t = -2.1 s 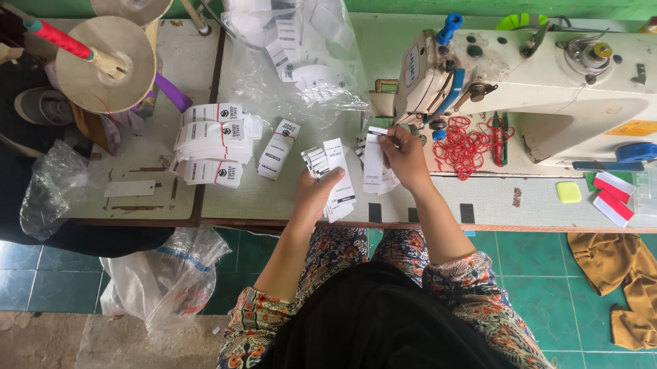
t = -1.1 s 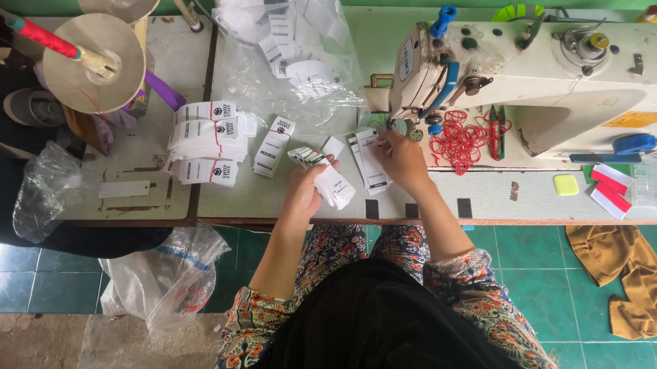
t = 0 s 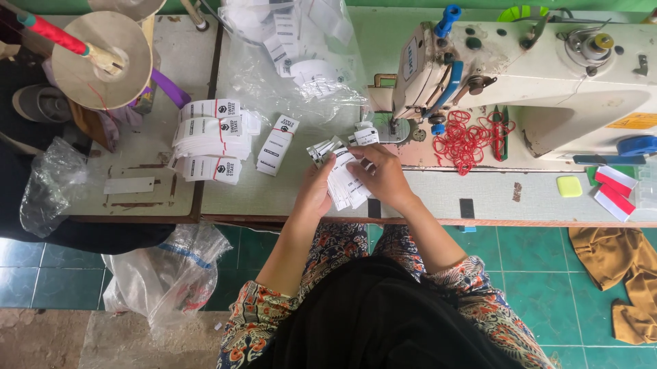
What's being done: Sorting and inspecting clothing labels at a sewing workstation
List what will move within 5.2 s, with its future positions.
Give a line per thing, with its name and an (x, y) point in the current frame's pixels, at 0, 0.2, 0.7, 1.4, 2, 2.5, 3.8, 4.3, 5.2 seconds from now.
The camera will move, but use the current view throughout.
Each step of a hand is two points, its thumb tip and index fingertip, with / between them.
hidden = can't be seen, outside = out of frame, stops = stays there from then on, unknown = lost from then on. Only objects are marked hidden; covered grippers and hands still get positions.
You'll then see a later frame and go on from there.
white label with black stripe: hidden hidden hidden (351, 163) (352, 168) (363, 156) (373, 159) hidden hidden
left hand: (342, 151)/(345, 155) (350, 159)/(346, 157) (347, 159)/(338, 159) (344, 160)/(338, 155) (341, 161)/(340, 155) (341, 161)/(331, 155) (340, 160)/(326, 157) (347, 159)/(334, 158) (350, 160)/(336, 159)
right hand: (352, 166)/(350, 150) (356, 155)/(356, 152) (358, 149)/(360, 143) (352, 162)/(354, 140) (346, 163)/(348, 152) (363, 143)/(363, 147) (370, 153)/(383, 136) (358, 150)/(366, 137) (352, 155)/(355, 146)

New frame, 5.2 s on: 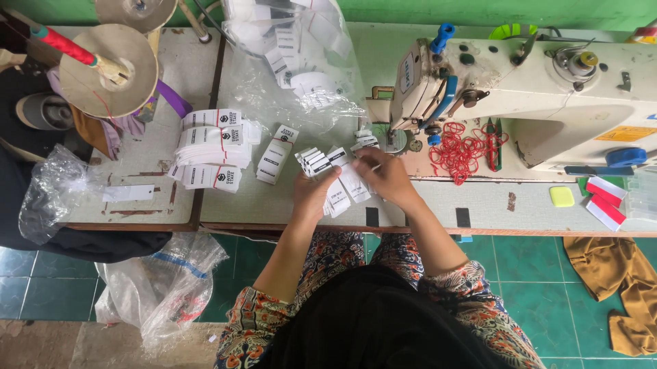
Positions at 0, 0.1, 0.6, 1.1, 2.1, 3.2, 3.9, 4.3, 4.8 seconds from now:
left hand: (349, 169)/(334, 168) (349, 169)/(336, 168) (328, 161)/(329, 155) (325, 156)/(324, 150) (336, 165)/(330, 156) (329, 159)/(320, 159) (339, 168)/(324, 160) stops
right hand: (351, 164)/(354, 155) (349, 178)/(348, 160) (355, 171)/(357, 156) (351, 189)/(344, 172) (382, 164)/(384, 162) (343, 193)/(343, 176) (358, 175)/(355, 165) (382, 162)/(389, 152) (348, 174)/(348, 161)

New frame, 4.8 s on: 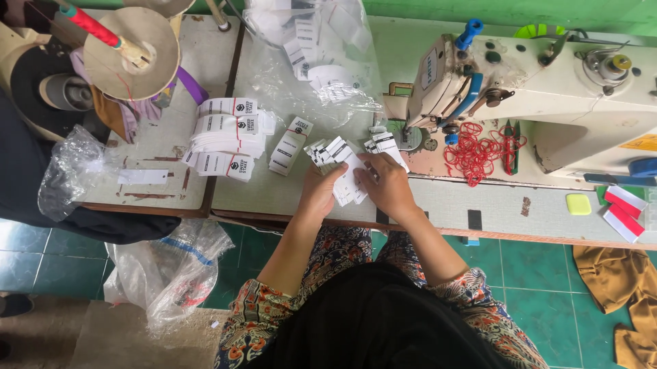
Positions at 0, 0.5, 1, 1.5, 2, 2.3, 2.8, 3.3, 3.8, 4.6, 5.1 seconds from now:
white label with black stripe: hidden hidden hidden hidden hidden hidden hidden (355, 173) (393, 165) hidden hidden
left hand: (356, 162)/(341, 153) (351, 163)/(340, 154) (354, 166)/(341, 156) (351, 164)/(339, 154) (351, 164)/(337, 154) (353, 165)/(340, 155) (348, 162)/(347, 160) stops
right hand: (361, 170)/(361, 156) (363, 170)/(360, 159) (358, 176)/(357, 161) (358, 186)/(358, 168) (402, 164)/(406, 155) (357, 173)/(362, 159) (352, 174)/(356, 163) (358, 165)/(359, 149) (397, 148)/(398, 140) (401, 145)/(402, 140) (355, 165)/(359, 155)

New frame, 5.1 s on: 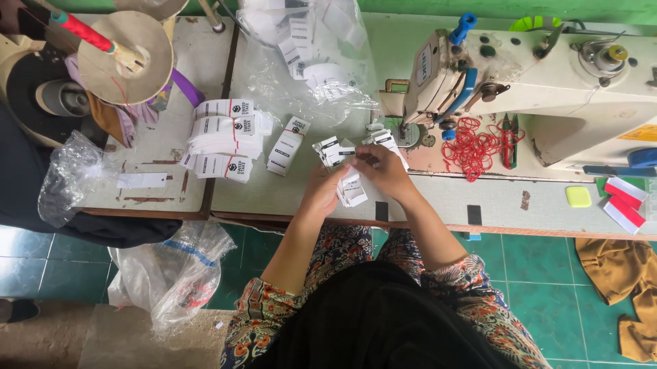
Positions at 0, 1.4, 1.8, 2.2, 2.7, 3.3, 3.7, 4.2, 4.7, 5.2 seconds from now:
left hand: (349, 165)/(345, 157) (351, 164)/(345, 158) (356, 165)/(348, 159) (355, 164)/(348, 158) (357, 166)/(351, 160) (361, 171)/(352, 166) (357, 173)/(349, 166) (358, 170)/(349, 165) stops
right hand: (353, 163)/(356, 153) (358, 168)/(361, 157) (364, 164)/(365, 161) (399, 152)/(399, 147) (357, 161)/(360, 148) (358, 164)/(361, 159) (396, 151)/(398, 146) (356, 158)/(356, 146) (396, 144)/(398, 139) (356, 161)/(355, 144)

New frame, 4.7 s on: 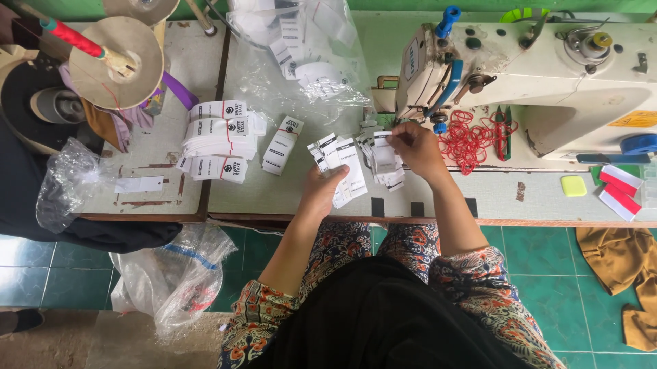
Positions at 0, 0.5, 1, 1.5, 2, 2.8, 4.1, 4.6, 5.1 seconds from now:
right hand: (391, 141)/(393, 136) (352, 159)/(350, 142) (352, 157)/(352, 137) (349, 159)/(353, 137) (350, 160)/(355, 141) (352, 159)/(356, 154) (383, 145)/(380, 135) (348, 152)/(346, 139) (357, 159)/(356, 156)

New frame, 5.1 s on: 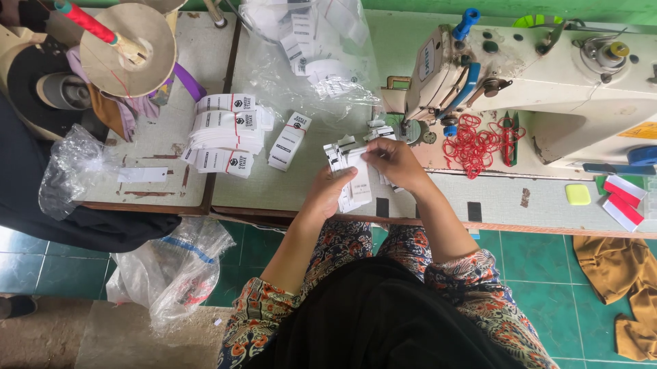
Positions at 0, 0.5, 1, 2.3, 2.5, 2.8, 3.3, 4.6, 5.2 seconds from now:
bunch of white clothing labels: (348, 174) (347, 174) (339, 168) (340, 167) (341, 166) (341, 168) (342, 169) (337, 162) (339, 163)
left hand: (359, 168)/(356, 167) (367, 169)/(361, 165) (353, 162)/(348, 158) (350, 158)/(349, 157) (347, 157)/(348, 154) (349, 159)/(351, 156) (350, 160)/(346, 159) (344, 154)/(342, 150) (347, 160)/(345, 159)
right hand: (365, 159)/(363, 156) (399, 143)/(399, 134) (360, 185)/(352, 183) (357, 172)/(361, 156) (356, 174)/(360, 157) (358, 171)/(358, 158) (397, 160)/(403, 146) (363, 176)/(367, 166) (375, 167)/(362, 166)

